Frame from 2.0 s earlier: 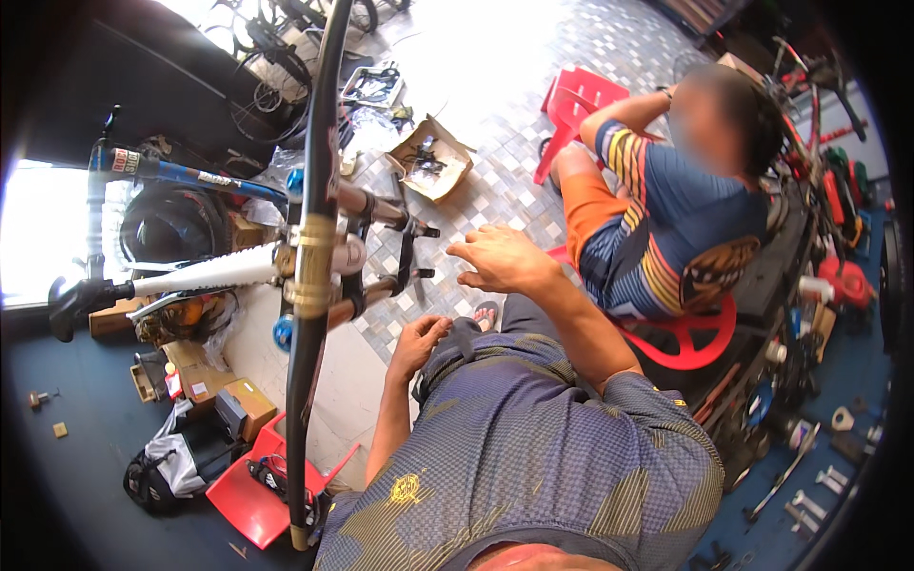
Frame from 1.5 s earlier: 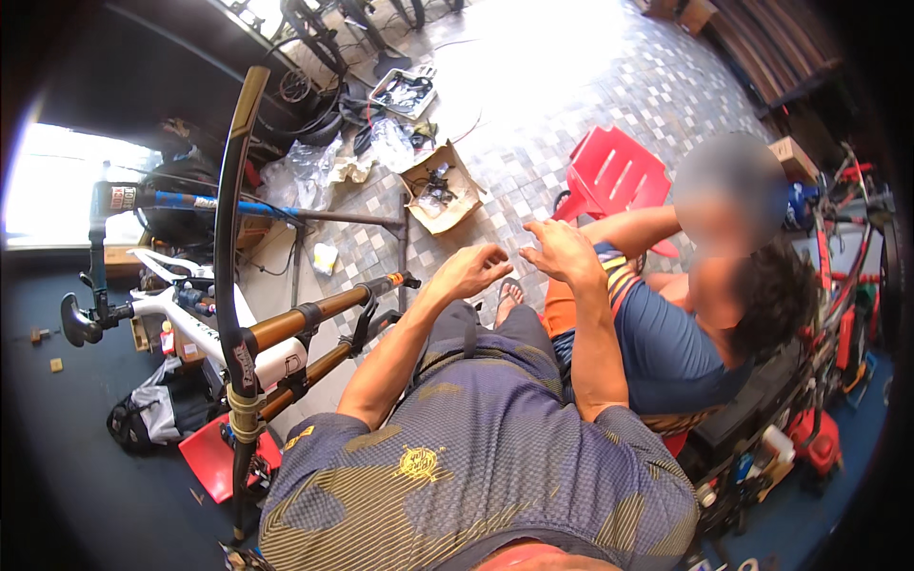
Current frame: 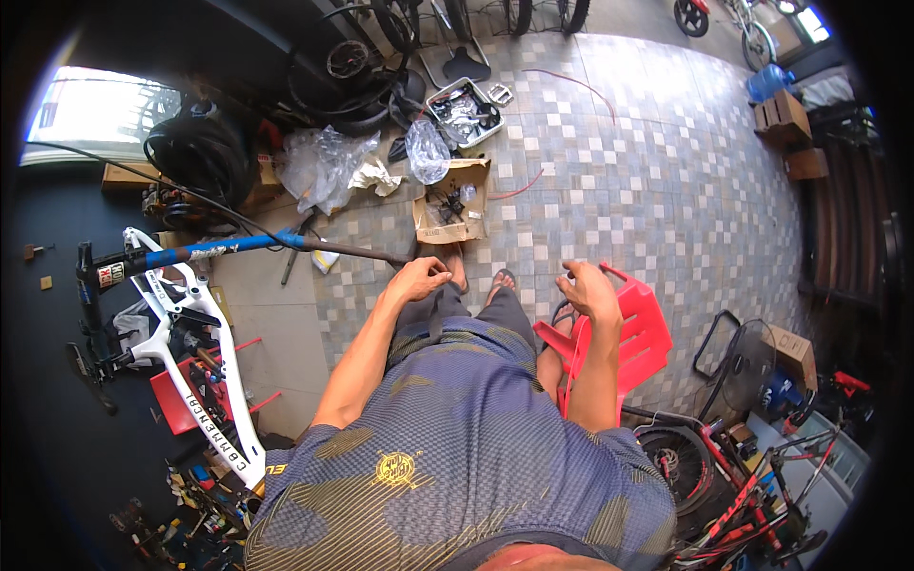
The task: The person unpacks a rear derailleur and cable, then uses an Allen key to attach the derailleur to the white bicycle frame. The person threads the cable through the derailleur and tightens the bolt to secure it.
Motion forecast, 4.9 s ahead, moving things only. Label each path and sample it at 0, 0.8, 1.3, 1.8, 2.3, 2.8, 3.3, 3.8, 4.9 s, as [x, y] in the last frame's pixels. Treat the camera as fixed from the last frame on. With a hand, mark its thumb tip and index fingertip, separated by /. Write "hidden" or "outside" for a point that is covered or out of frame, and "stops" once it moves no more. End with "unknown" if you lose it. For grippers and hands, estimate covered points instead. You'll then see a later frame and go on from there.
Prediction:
clear plastic bag: [426, 150] [426, 150] [426, 150] [433, 166] [428, 189] [439, 203] [439, 149] [435, 128] [435, 128]
black brake caliper with coiled hose and lever: hidden [458, 111] [458, 111] [456, 121] [444, 126] [429, 104] [411, 99] [369, 138] [283, 122]
left hand: [450, 275]/[442, 272] [395, 201]/[393, 205] [405, 139]/[404, 145] [413, 172]/[406, 173] [424, 204]/[419, 205] [441, 216]/[433, 220] [431, 158]/[413, 162] [370, 117]/[368, 119] [275, 118]/[271, 105]
right hand: [559, 278]/[566, 266] [465, 167]/[469, 163] [458, 111]/[461, 113] [461, 122]/[463, 122] [437, 123]/[436, 130] [437, 91]/[435, 100] [420, 98]/[427, 106] [392, 152]/[384, 148] [277, 33]/[292, 40]

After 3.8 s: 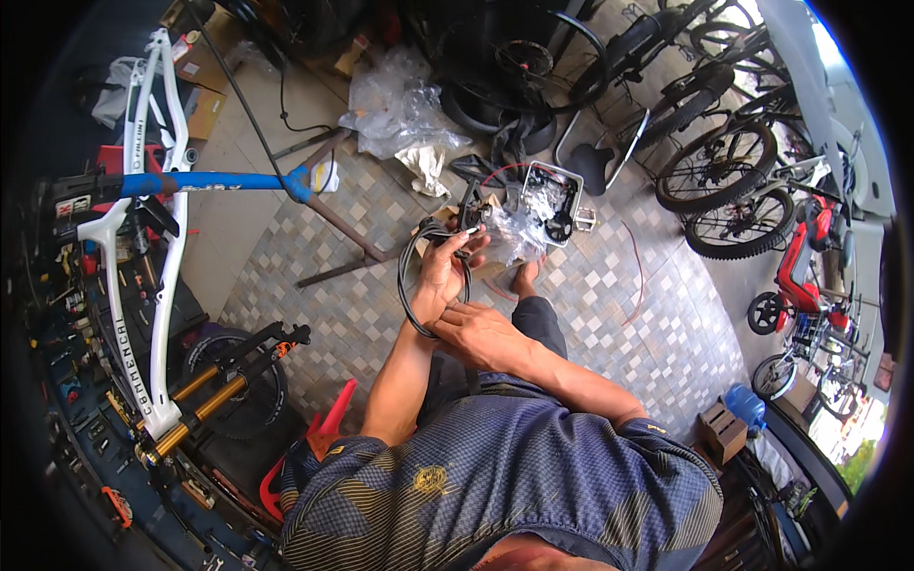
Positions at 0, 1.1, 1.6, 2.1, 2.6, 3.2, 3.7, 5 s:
black brake caliper with coiled hose and lever: [440, 264] [368, 235] [391, 248] [398, 247] [373, 243] [374, 233] [422, 229] [391, 217]
left hand: [464, 234]/[463, 220] [360, 251]/[372, 208] [345, 266]/[322, 208] [339, 267]/[314, 216] [339, 251]/[348, 214] [341, 252]/[338, 204] [346, 259]/[335, 208] [347, 234]/[355, 199]
right hand: [438, 346]/[436, 328] [480, 165]/[487, 171] [503, 151]/[514, 162] [505, 154]/[510, 163] [477, 168]/[486, 178] [484, 160]/[487, 172] [501, 153]/[494, 173] [500, 165]/[462, 163]

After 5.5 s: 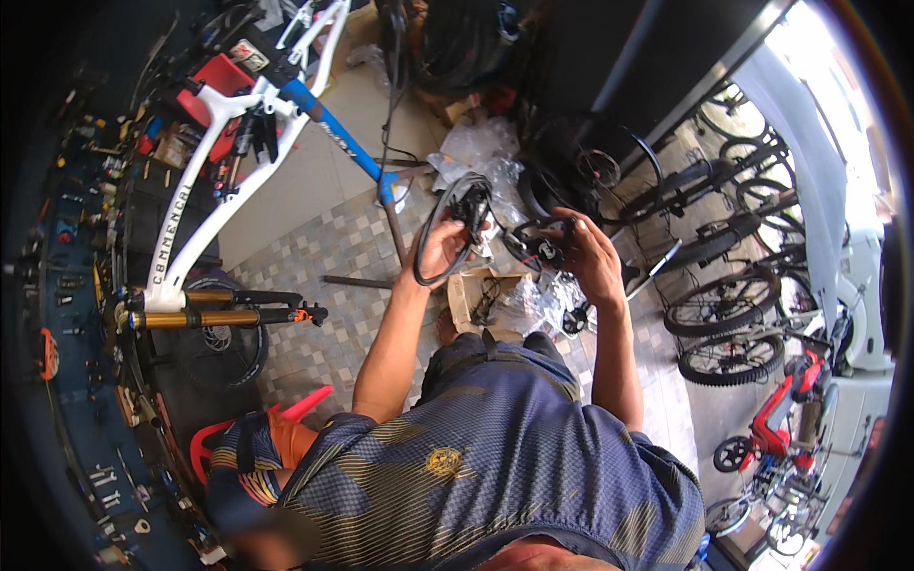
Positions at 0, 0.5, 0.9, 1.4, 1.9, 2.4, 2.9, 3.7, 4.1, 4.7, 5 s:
black brake caliper with coiled hose and lever: [483, 226] [479, 226] [479, 225] [477, 225] [476, 227] [478, 241] [472, 246] [488, 241] [474, 244] [431, 255] [397, 266]
left hand: [460, 221]/[476, 205] [460, 222]/[477, 206] [459, 224]/[474, 210] [458, 226]/[474, 209] [453, 226]/[468, 214] [459, 238]/[465, 201] [457, 229]/[470, 210] [477, 240]/[477, 248] [473, 253]/[482, 212] [442, 235]/[396, 206] [405, 237]/[375, 215]
right hand: [583, 221]/[559, 211] [571, 221]/[555, 210] [561, 227]/[551, 211] [555, 234]/[548, 214] [549, 246]/[545, 210] [542, 245]/[535, 225] [541, 238]/[535, 217] [562, 223]/[545, 215] [552, 223]/[530, 218] [455, 248]/[448, 237] [387, 316]/[415, 247]

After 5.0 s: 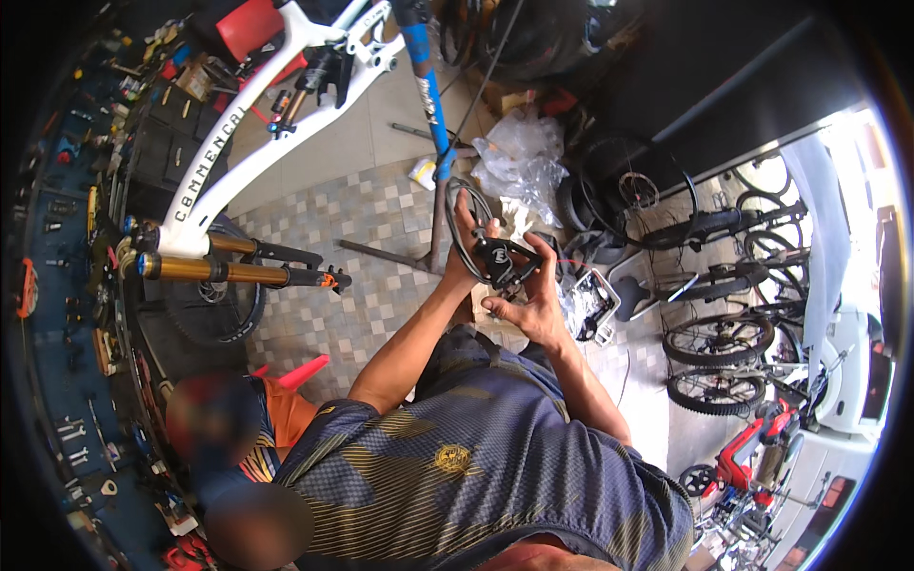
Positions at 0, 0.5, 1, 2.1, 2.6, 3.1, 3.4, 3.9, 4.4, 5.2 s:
black brake caliper with coiled hose and lever: [491, 251] [496, 292] [433, 374] [205, 384] [162, 345] [134, 276] [127, 262] [141, 176] [174, 116] [211, 55]
left hand: [497, 222]/[462, 191] [467, 308]/[446, 268] [454, 393]/[443, 362] [170, 412]/[171, 400] [119, 341]/[125, 335] [133, 284]/[135, 280] [139, 251]/[142, 245] [147, 175]/[148, 164] [153, 137]/[155, 135] [202, 67]/[205, 71]
right hand: [485, 304]/[524, 238] [505, 314]/[533, 269] [450, 384]/[459, 345] [209, 323]/[222, 314] [179, 317]/[183, 320] [130, 252]/[135, 260] [116, 275]/[114, 260] [134, 178]/[145, 161] [192, 97]/[195, 98] [220, 40]/[235, 34]

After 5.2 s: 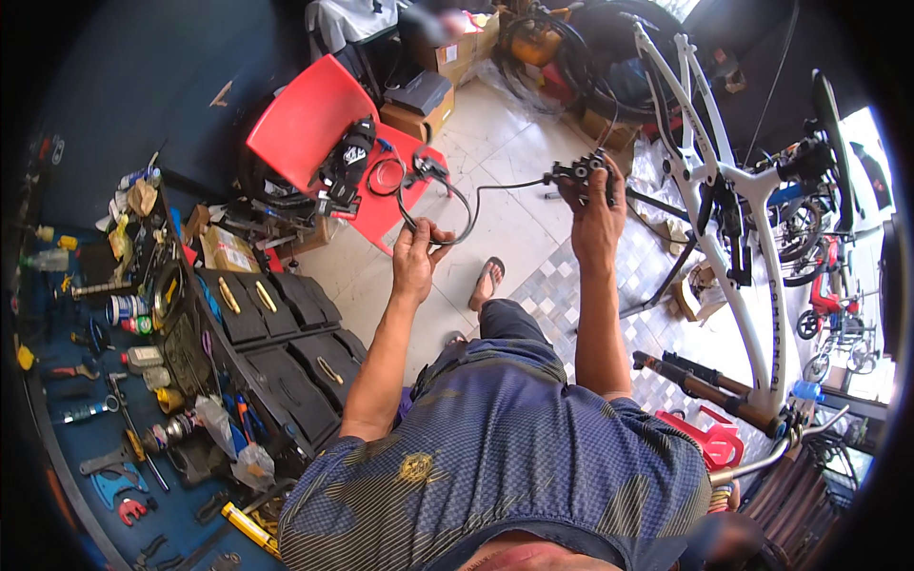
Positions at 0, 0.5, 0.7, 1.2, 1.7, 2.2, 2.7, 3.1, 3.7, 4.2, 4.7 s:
black brake caliper with coiled hose and lever: [486, 193] [482, 120] [492, 92] [579, 99] [586, 50] [597, 34] [622, 60] [629, 77] [509, 176] [365, 324] [302, 410]
left hand: [420, 221]/[431, 227] [448, 64]/[446, 62] [467, 39]/[476, 36] [503, 56]/[516, 84] [576, 46]/[594, 53] [597, 30]/[605, 34] [618, 64]/[628, 57] [626, 80]/[642, 84] [498, 166]/[516, 220] [354, 333]/[357, 361] [303, 440]/[294, 430]
right hand: [597, 171]/[598, 155] [588, 149]/[580, 152] [609, 136]/[601, 135] [596, 91]/[602, 89] [591, 39]/[607, 42] [622, 46]/[633, 53] [646, 69]/[643, 77] [645, 95]/[645, 104] [512, 210]/[501, 219] [297, 345]/[296, 346] [193, 378]/[192, 383]

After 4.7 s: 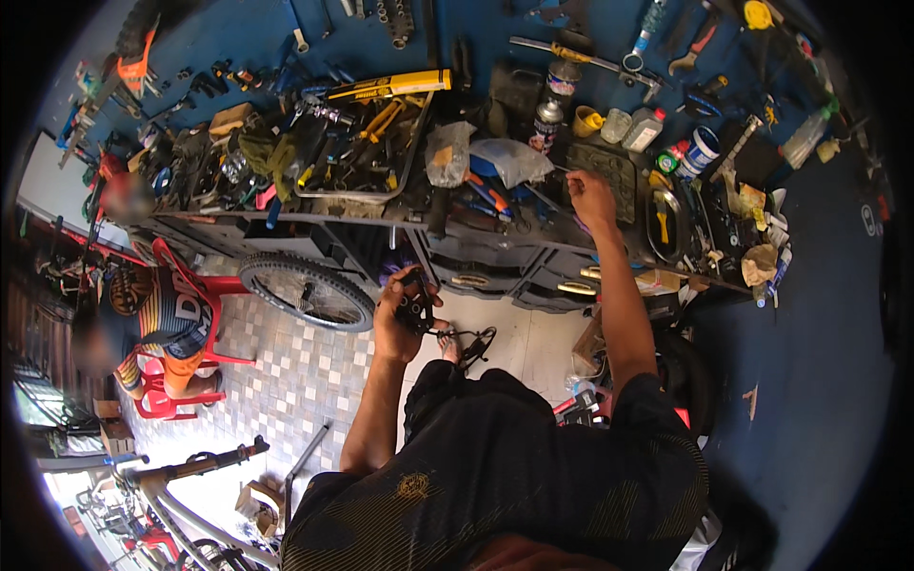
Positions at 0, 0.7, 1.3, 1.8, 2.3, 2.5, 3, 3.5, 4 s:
black brake caliper with coiled hose and lever: [417, 304] [381, 263] [349, 384] [340, 557] outside outside outside outside outside
long L-shaped Allen key: hidden [555, 156] [355, 313] [351, 524] outside outside outside outside outside
left hand: [391, 286]/[415, 269] [336, 252]/[372, 230] [324, 393]/[319, 359] [336, 552]/[312, 546] outside outside outside outside outside
right hand: [569, 182]/[567, 175] [571, 157]/[569, 147] [364, 300]/[368, 305] [306, 521]/[326, 524] outside outside outside outside outside

